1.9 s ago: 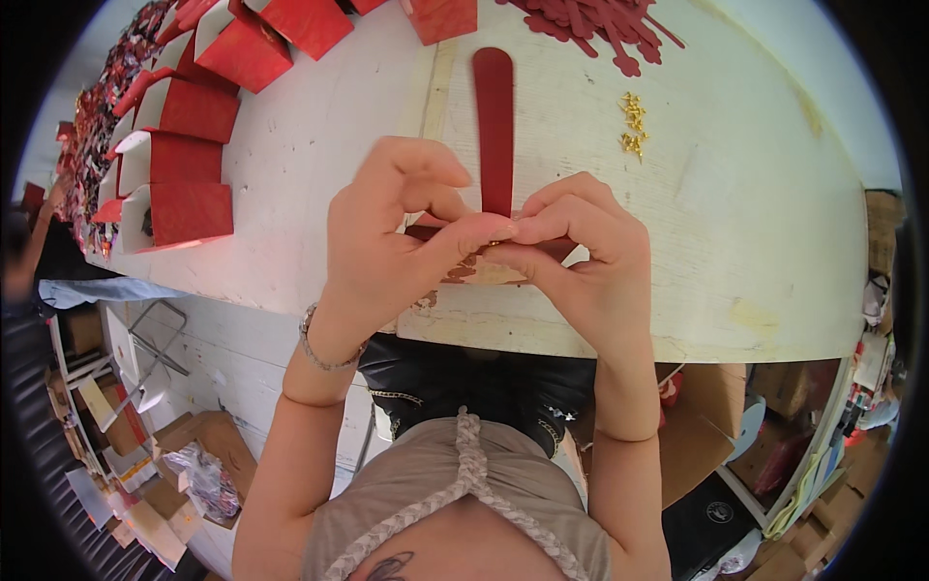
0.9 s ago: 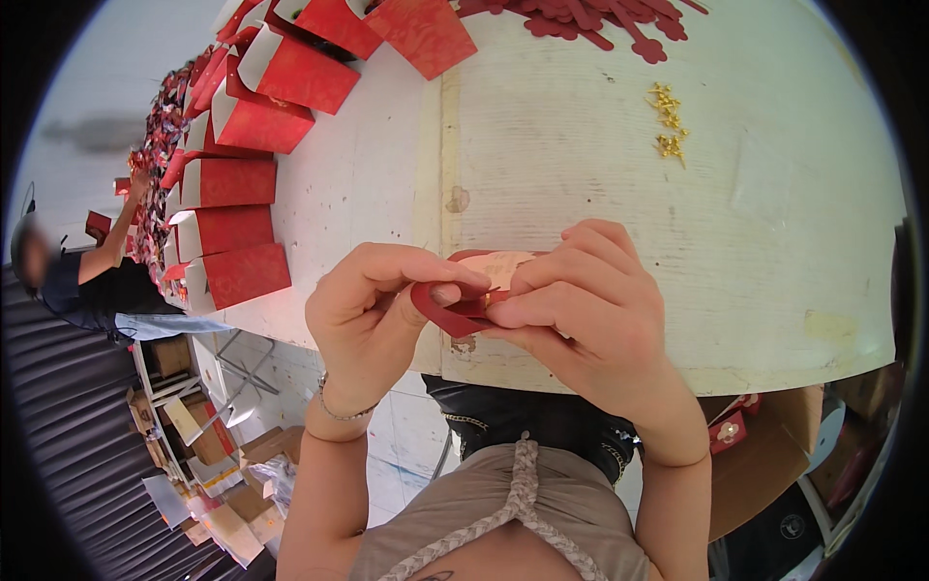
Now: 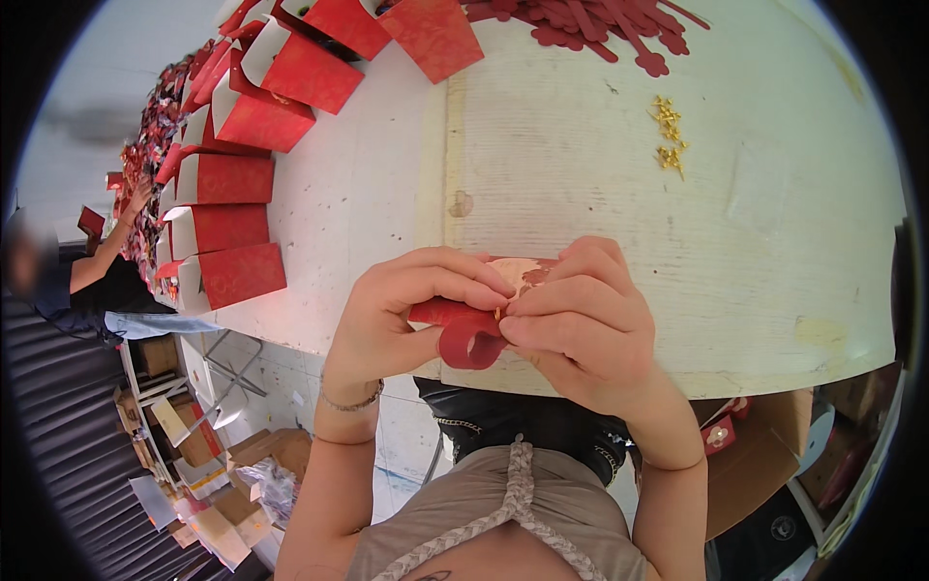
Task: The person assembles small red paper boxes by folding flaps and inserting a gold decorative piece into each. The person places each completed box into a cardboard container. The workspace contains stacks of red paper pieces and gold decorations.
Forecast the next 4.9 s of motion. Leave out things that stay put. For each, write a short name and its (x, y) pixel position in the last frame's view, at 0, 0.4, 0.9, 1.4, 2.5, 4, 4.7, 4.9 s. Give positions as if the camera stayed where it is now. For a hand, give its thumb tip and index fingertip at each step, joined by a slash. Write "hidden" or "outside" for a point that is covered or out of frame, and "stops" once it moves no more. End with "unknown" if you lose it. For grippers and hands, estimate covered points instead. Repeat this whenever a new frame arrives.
red paper gift box: (501, 288) (520, 325) (532, 347) hidden hidden hidden hidden hidden
dark red handle strip: (470, 344) (474, 324) (518, 314) hidden hidden hidden hidden hidden
red paper gift box: (232, 276) (232, 276) (232, 276) (249, 286) (502, 329) (516, 275) (529, 279) (524, 287)
left hand: (484, 338)/(497, 307) (480, 313)/(477, 295) (504, 335)/(492, 316) (265, 314)/(248, 310) (463, 300)/(450, 297) (462, 259)/(451, 230) (484, 214)/(497, 204) (479, 217)/(485, 196)
right hand: (514, 336)/(522, 328) (512, 339)/(498, 309) (511, 340)/(534, 324) (744, 479)/(749, 450) (534, 318)/(555, 313) (535, 292)/(566, 234) (569, 221)/(580, 227) (567, 219)/(568, 205)

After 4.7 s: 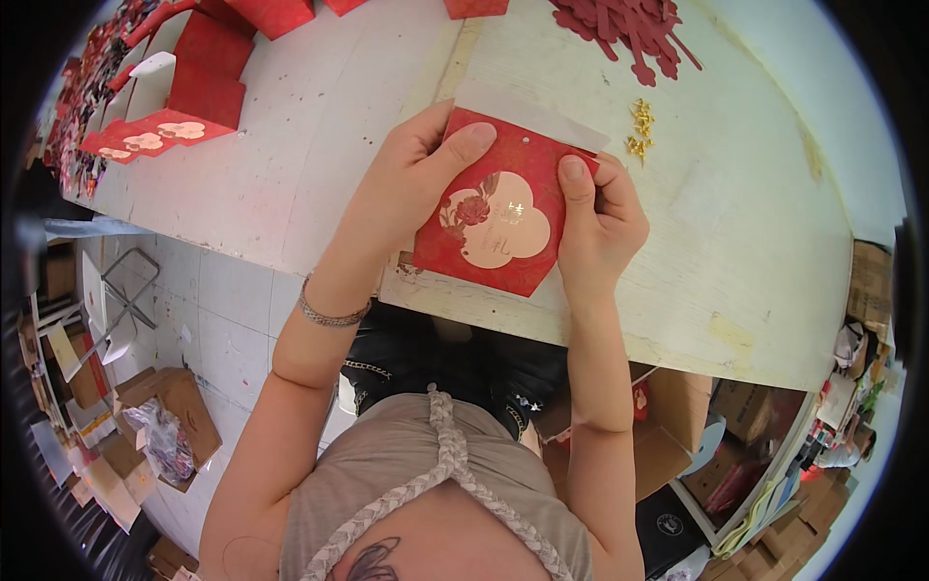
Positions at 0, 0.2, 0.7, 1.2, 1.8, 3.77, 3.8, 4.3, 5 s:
red paper gift box: (501, 206) (496, 211) (498, 221) (490, 235) (514, 108) (556, 169) (557, 169) (551, 163) (522, 161)
dark red handle strip: hidden hidden hidden hidden hidden (509, 80) (507, 71) (469, 158) (551, 238)
gold split pin: hidden hidden hidden hidden hidden hidden hidden (539, 158) (531, 142)
left hand: (488, 130)/(493, 130) (483, 131)/(488, 117) (490, 134)/(495, 130) (478, 142)/(500, 136) (522, 191)/(524, 124) (502, 129)/(501, 123) (502, 129)/(502, 121) (508, 141)/(514, 123) (510, 163)/(524, 147)
right hand: (560, 160)/(563, 170) (560, 156)/(561, 147) (561, 166)/(553, 148) (560, 188)/(541, 177) (501, 187)/(522, 153) (639, 157)/(646, 148) (639, 158)/(646, 151) (545, 188)/(554, 176) (534, 180)/(556, 166)

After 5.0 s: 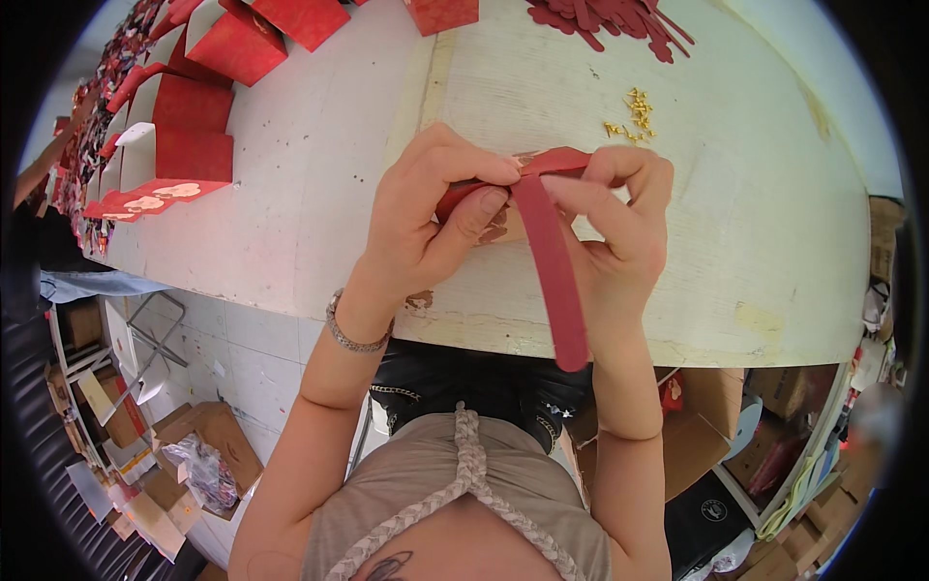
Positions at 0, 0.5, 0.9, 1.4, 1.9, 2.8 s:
red paper gift box: (505, 196) (498, 219) (497, 207) (499, 198) (508, 193) (500, 202)
dark red handle strip: (552, 264) (529, 108) (467, 168) (462, 188) (458, 227) (460, 222)
gold split pin: (518, 164) (501, 205) (494, 198) (492, 205) stops
left hand: (500, 190)/(511, 172) (473, 108)/(537, 105) (444, 138)/(489, 128) (483, 158)/(481, 162) (459, 223)/(489, 191) (465, 225)/(471, 202)
right hand: (529, 203)/(548, 188) (512, 217)/(536, 201) (502, 227)/(530, 211) (506, 233)/(534, 213) (499, 234)/(527, 202) (498, 239)/(522, 217)

